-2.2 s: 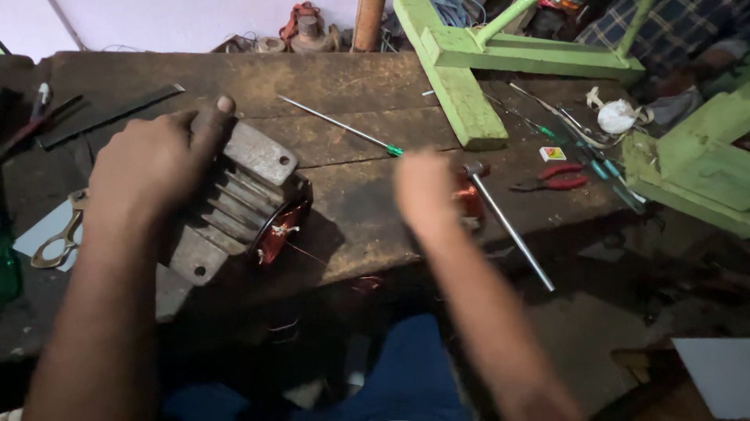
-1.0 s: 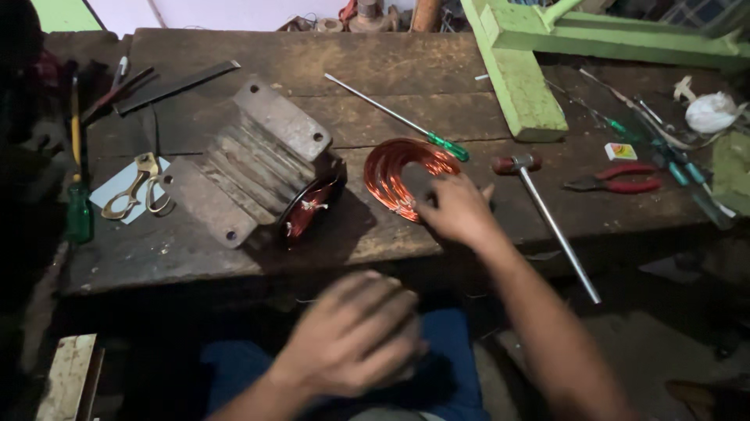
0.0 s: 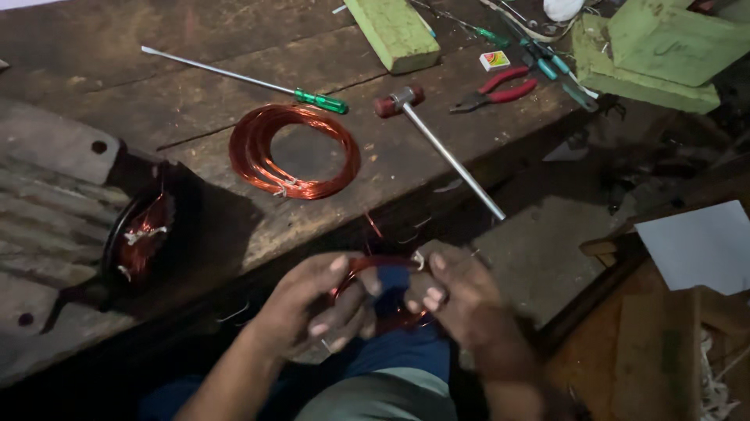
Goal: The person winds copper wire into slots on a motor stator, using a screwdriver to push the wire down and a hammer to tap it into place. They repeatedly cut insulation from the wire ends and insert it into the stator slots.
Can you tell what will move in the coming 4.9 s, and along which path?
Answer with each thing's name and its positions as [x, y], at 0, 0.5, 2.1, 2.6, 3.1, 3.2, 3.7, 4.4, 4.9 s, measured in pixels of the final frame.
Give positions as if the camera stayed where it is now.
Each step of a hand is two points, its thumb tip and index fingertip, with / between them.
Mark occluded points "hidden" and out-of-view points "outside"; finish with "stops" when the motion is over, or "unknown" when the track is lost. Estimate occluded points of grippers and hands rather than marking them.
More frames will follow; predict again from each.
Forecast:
small copper wire coil: [381, 292] [334, 302] hidden hidden [332, 319] [324, 328] [310, 305] [320, 312] [299, 304]
left hand: [338, 261]/[366, 293] [274, 296]/[304, 299] [331, 332]/[328, 345] unknown
right hand: [443, 257]/[419, 266] [436, 339]/[430, 322] [365, 309]/[366, 310] [355, 307]/[366, 292] [354, 307]/[370, 266] [345, 331]/[351, 283] [316, 333]/[326, 252] [331, 354]/[335, 250] [316, 338]/[324, 273]

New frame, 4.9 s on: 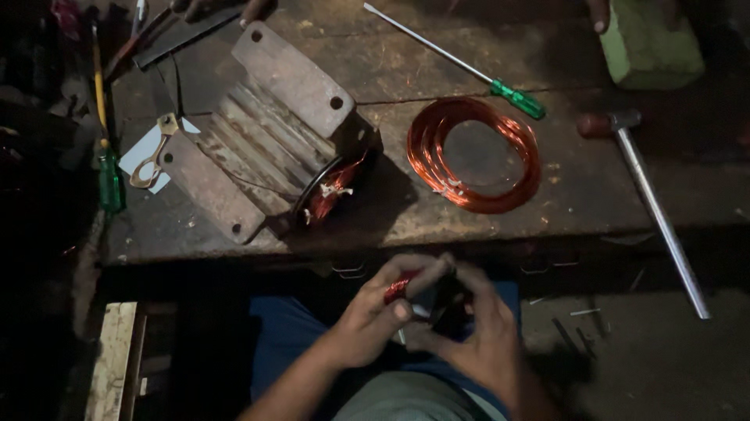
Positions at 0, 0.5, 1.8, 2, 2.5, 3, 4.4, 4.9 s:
finned metal motor stator: [265, 138] [265, 138] [262, 151] hidden hidden hidden [238, 150] [224, 151]
small copper wire coil: [422, 297] [392, 277] [367, 210] [367, 213] [356, 216] hidden [362, 206] [354, 207]
left hand: [411, 307]/[442, 270] [388, 284]/[411, 247] [241, 121]/[249, 87] unknown
right hand: [421, 334]/[452, 275] [391, 307]/[407, 292] [366, 244]/[374, 217] [366, 247]/[376, 223] [362, 237]/[362, 200] [361, 228]/[371, 213] [369, 235]/[372, 216] [361, 236]/[366, 222]

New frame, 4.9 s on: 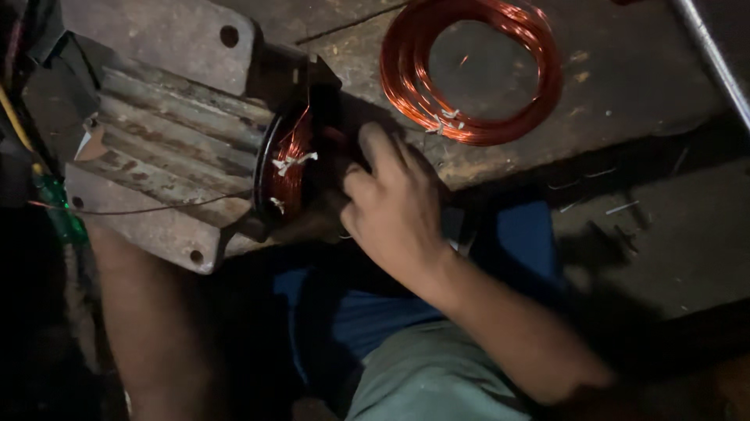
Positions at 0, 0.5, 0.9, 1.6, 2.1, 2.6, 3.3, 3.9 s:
finned metal motor stator: [187, 131] [202, 100] [184, 104] [162, 113] [167, 110] [146, 114] [109, 126] [181, 112]
left hand: [168, 136]/[149, 104] [164, 122]/[147, 90] [155, 115]/[138, 84] [137, 116]/[120, 88] [143, 119]/[127, 93] [143, 134]/[127, 110] [122, 122]/[109, 100] [153, 111]/[144, 91]
right hand: [351, 198]/[352, 181] [358, 192]/[348, 170] [342, 199]/[349, 185] [337, 185]/[337, 169] [327, 185]/[322, 154] [326, 192]/[317, 184] [313, 204]/[322, 198] [335, 182]/[338, 174]

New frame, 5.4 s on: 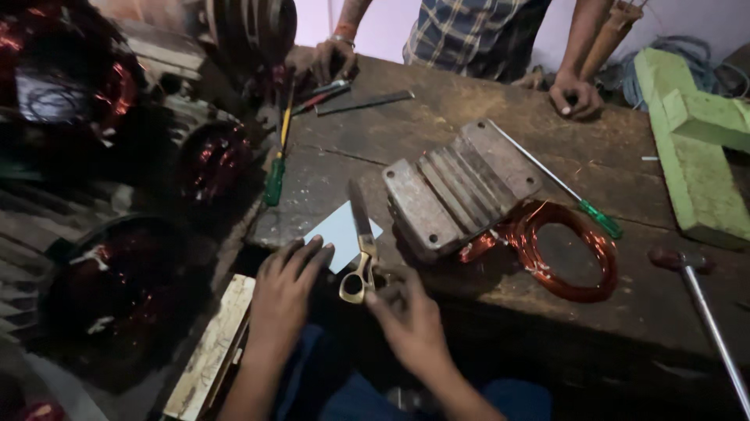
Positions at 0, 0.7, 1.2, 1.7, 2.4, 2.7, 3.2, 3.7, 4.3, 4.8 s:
finned metal motor stator: [463, 193] [463, 193] [463, 193] [463, 193] [463, 193] [463, 193] [463, 193] [463, 193] [437, 188] [438, 190]
brass-handled scissors: [366, 251] [369, 363] [375, 333] [374, 335] [308, 188] stops
white insulation paper sheet: [340, 235] [318, 235] [365, 250] [384, 286] [335, 179] stops
narrow white insulation strip: hidden hidden hidden [349, 281] [403, 332] [472, 370] [496, 367] [483, 274] [475, 286] hidden
left hand: [319, 273]/[325, 244] [310, 263]/[305, 254] [343, 279]/[338, 269] [344, 267]/[351, 265] [379, 345]/[382, 329] [448, 357]/[453, 341] [470, 360]/[482, 340] [369, 138]/[369, 147] [400, 178]/[411, 174] [400, 186]/[408, 177]
right hand: [372, 295]/[380, 277] [376, 411]/[372, 402] [373, 385]/[385, 389] [369, 378]/[374, 385] [417, 343]/[413, 328] [468, 369]/[479, 357] [505, 378]/[511, 369] [467, 269]/[481, 261] [455, 267]/[467, 250] [452, 268]/[466, 249]

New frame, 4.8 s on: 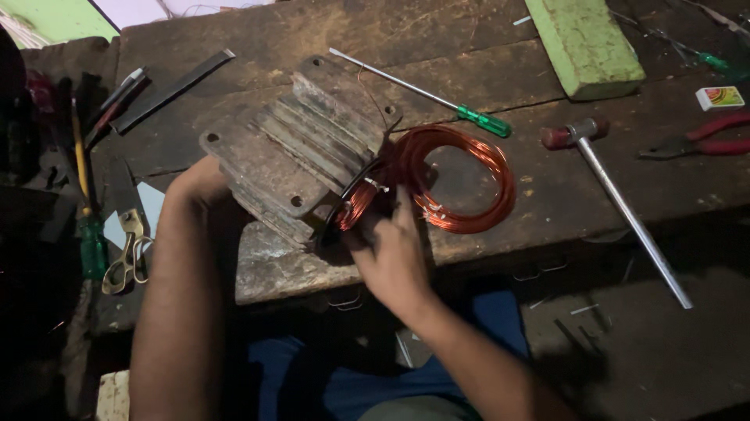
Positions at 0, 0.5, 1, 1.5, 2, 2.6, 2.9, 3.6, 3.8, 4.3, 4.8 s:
finned metal motor stator: [301, 156] [310, 159] [317, 158] [316, 159] [324, 159] [309, 154] [297, 191] [335, 176] [331, 173] [315, 171] [322, 164]
large bundle of copper wire coils: [452, 178] [452, 178] [452, 178] [452, 178] [452, 178] [452, 178] [452, 178] [499, 157] stops
left hand: [270, 162]/[279, 147] [271, 167]/[276, 126] [277, 156]/[289, 143] [277, 159]/[283, 138] [284, 168]/[293, 146] [227, 163]/[240, 129] [210, 174]/[242, 157] [245, 106]/[273, 121] [251, 112]/[269, 108] [268, 159]/[271, 120] [276, 151]/[285, 139]
right hand: [348, 237]/[355, 210] [362, 246]/[373, 209] [369, 242]/[371, 203] [377, 229]/[375, 204] [369, 233]/[374, 208] [400, 169]/[408, 122] [401, 213]/[407, 167] [466, 198]/[478, 185] [412, 248]/[413, 230] [381, 237]/[346, 236] [399, 235]/[398, 221]

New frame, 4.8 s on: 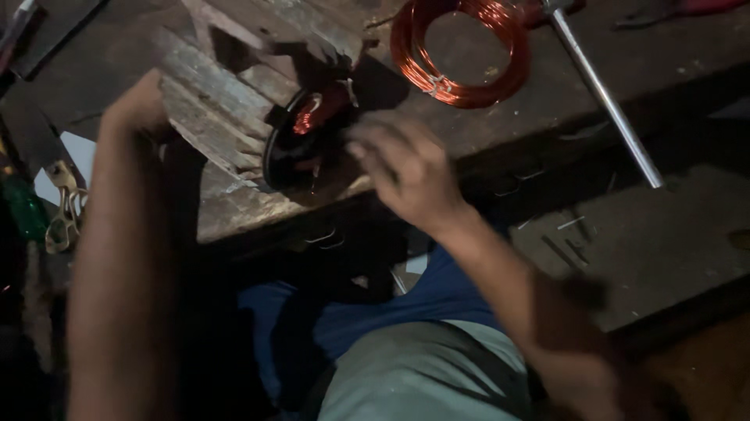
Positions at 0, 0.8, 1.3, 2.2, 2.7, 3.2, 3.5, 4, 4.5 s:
finned metal motor stator: [264, 88] [276, 98] [260, 100] [234, 103] [233, 98] [219, 103] [244, 97] stops
small copper wire coil: [314, 164] [325, 169] [314, 171] [292, 182] [298, 170] [294, 173] [299, 167] stops
left hand: [216, 84]/[225, 69] [226, 102]/[235, 83] [211, 109]/[219, 96] [197, 127]/[207, 116] [190, 115]/[200, 114] [166, 118]/[173, 115] [186, 105]/[192, 100] [210, 105]/[222, 98] [205, 117]/[217, 103]
right hand: [354, 152]/[349, 136] [360, 171]/[361, 156] [320, 181]/[345, 174] [286, 183]/[298, 168] [294, 184]/[307, 178] [294, 185]/[296, 181] [314, 181]/[320, 164] [324, 178]/[348, 178] [321, 173]/[337, 160]

